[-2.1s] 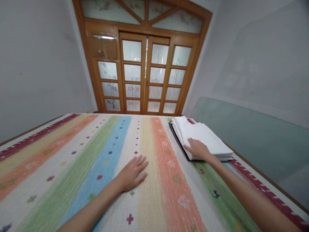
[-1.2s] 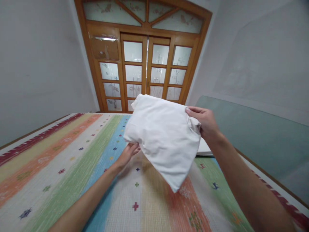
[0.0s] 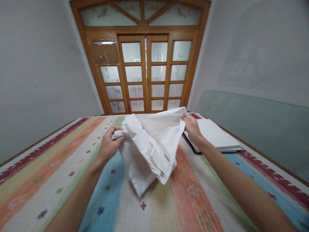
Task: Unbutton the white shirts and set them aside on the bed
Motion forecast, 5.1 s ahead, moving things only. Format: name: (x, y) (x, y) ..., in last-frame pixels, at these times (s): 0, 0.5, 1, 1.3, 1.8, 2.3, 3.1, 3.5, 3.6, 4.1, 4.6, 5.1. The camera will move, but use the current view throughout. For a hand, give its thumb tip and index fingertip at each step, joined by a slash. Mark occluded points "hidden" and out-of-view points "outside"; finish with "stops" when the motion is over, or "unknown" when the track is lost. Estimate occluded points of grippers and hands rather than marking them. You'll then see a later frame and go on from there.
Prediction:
white button-up shirt: (151, 147) (144, 163) (142, 168) (142, 165) (129, 142) (133, 146) (145, 163) (145, 180) (145, 179) (134, 144) (133, 152) (135, 154)
left hand: (124, 138)/(123, 133) (115, 140)/(116, 138) unknown
right hand: (182, 118)/(182, 120) (181, 130)/(182, 122) (151, 151)/(149, 151) (134, 134)/(141, 139) (142, 112)/(143, 119) (141, 136)/(143, 138) (146, 170)/(144, 172) (142, 182)/(144, 184) (147, 168)/(147, 171) (177, 127)/(175, 127) (138, 155)/(129, 140) (141, 161)/(149, 158)

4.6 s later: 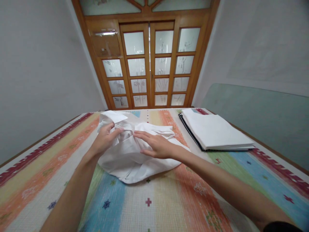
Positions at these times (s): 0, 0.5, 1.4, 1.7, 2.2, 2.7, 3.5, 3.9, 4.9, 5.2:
white button-up shirt: (138, 150) (140, 150) (152, 158) (152, 159) (152, 159) (153, 157) (155, 156) (156, 157) (153, 158) (154, 161)
left hand: (125, 129)/(122, 129) (115, 123)/(112, 117) (146, 149)/(146, 150) (149, 144)/(152, 145) (147, 145)/(149, 152) (143, 137)/(147, 142) unknown
right hand: (143, 152)/(133, 137) (145, 157)/(153, 155) (143, 144)/(150, 146) (151, 141)/(154, 146) (151, 142)/(155, 148) (154, 143)/(157, 147) (167, 120)/(168, 125) (166, 118)/(165, 126) (151, 144)/(152, 147) (152, 145)/(153, 149)

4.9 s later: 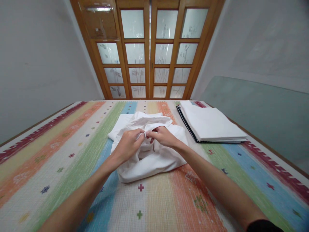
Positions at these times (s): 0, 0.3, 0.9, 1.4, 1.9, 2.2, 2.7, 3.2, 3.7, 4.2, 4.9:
white button-up shirt: (147, 148) (147, 150) (150, 152) (150, 152) (150, 152) (150, 150) (151, 150) (153, 148) stops
left hand: (144, 135)/(149, 137) (145, 137)/(150, 139) (148, 138)/(150, 139) (148, 139)/(151, 138) (145, 136)/(147, 134) (146, 136)/(146, 134) (146, 134)/(142, 137) (145, 136)/(144, 138) stops
right hand: (145, 134)/(146, 137) (147, 135)/(147, 140) (149, 136)/(150, 139) (150, 134)/(151, 139) (146, 134)/(147, 138) (146, 132)/(148, 135) (142, 130)/(147, 133) (144, 131)/(147, 133) (144, 130)/(148, 133) (143, 130)/(148, 133) (145, 133)/(150, 133)

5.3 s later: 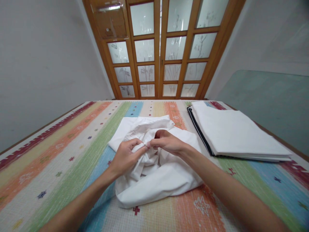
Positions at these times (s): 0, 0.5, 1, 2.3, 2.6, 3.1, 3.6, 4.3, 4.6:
white button-up shirt: (154, 163) (154, 162) (155, 163) (154, 164) (154, 164) (154, 164) (155, 164) (161, 143) (153, 160)
left hand: (148, 147)/(147, 150) (146, 145)/(145, 154) (146, 145)/(141, 156) (143, 146)/(144, 153) (143, 145)/(145, 152) (142, 144)/(145, 150) (144, 143)/(143, 145) (123, 133)/(125, 131) (111, 147)/(109, 149)
right hand: (148, 146)/(153, 144) (146, 146)/(153, 147) (147, 147)/(154, 148) (145, 150)/(152, 148) (147, 150)/(153, 148) (145, 149)/(150, 148) (152, 135)/(154, 135) (184, 109)/(182, 107) (160, 158)/(154, 146)

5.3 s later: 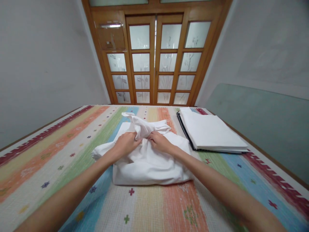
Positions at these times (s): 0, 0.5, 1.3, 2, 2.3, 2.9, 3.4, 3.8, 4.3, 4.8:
white button-up shirt: (149, 155) (146, 155) (139, 153) (138, 156) (142, 156) (144, 158) stops
left hand: (141, 140)/(137, 141) (121, 140)/(118, 148) (109, 130)/(108, 137) (117, 138)/(116, 131) (121, 137)/(120, 131) (135, 145)/(134, 146) (139, 152)/(139, 156) (146, 150)/(147, 147) (144, 148)/(148, 150) (143, 153)/(149, 157)
right hand: (152, 141)/(146, 139) (155, 135)/(149, 132) (169, 111)/(172, 114) (158, 129)/(154, 129) (174, 119)/(171, 119) (155, 139)/(156, 140) (142, 150)/(144, 150) (146, 143)/(150, 150) (148, 143)/(151, 151) (142, 152)/(149, 157)

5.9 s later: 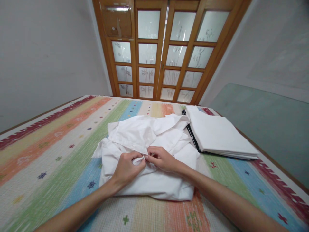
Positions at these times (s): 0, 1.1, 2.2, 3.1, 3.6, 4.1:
left hand: (144, 160)/(147, 162) (146, 158)/(144, 162) (143, 155)/(141, 164) (141, 153)/(139, 160) (142, 156)/(138, 164) (141, 157)/(140, 164)
right hand: (144, 158)/(151, 162) (146, 159)/(150, 159) (143, 161)/(147, 159) (144, 158)/(147, 157) (146, 160)/(148, 160) (145, 162)/(147, 161)

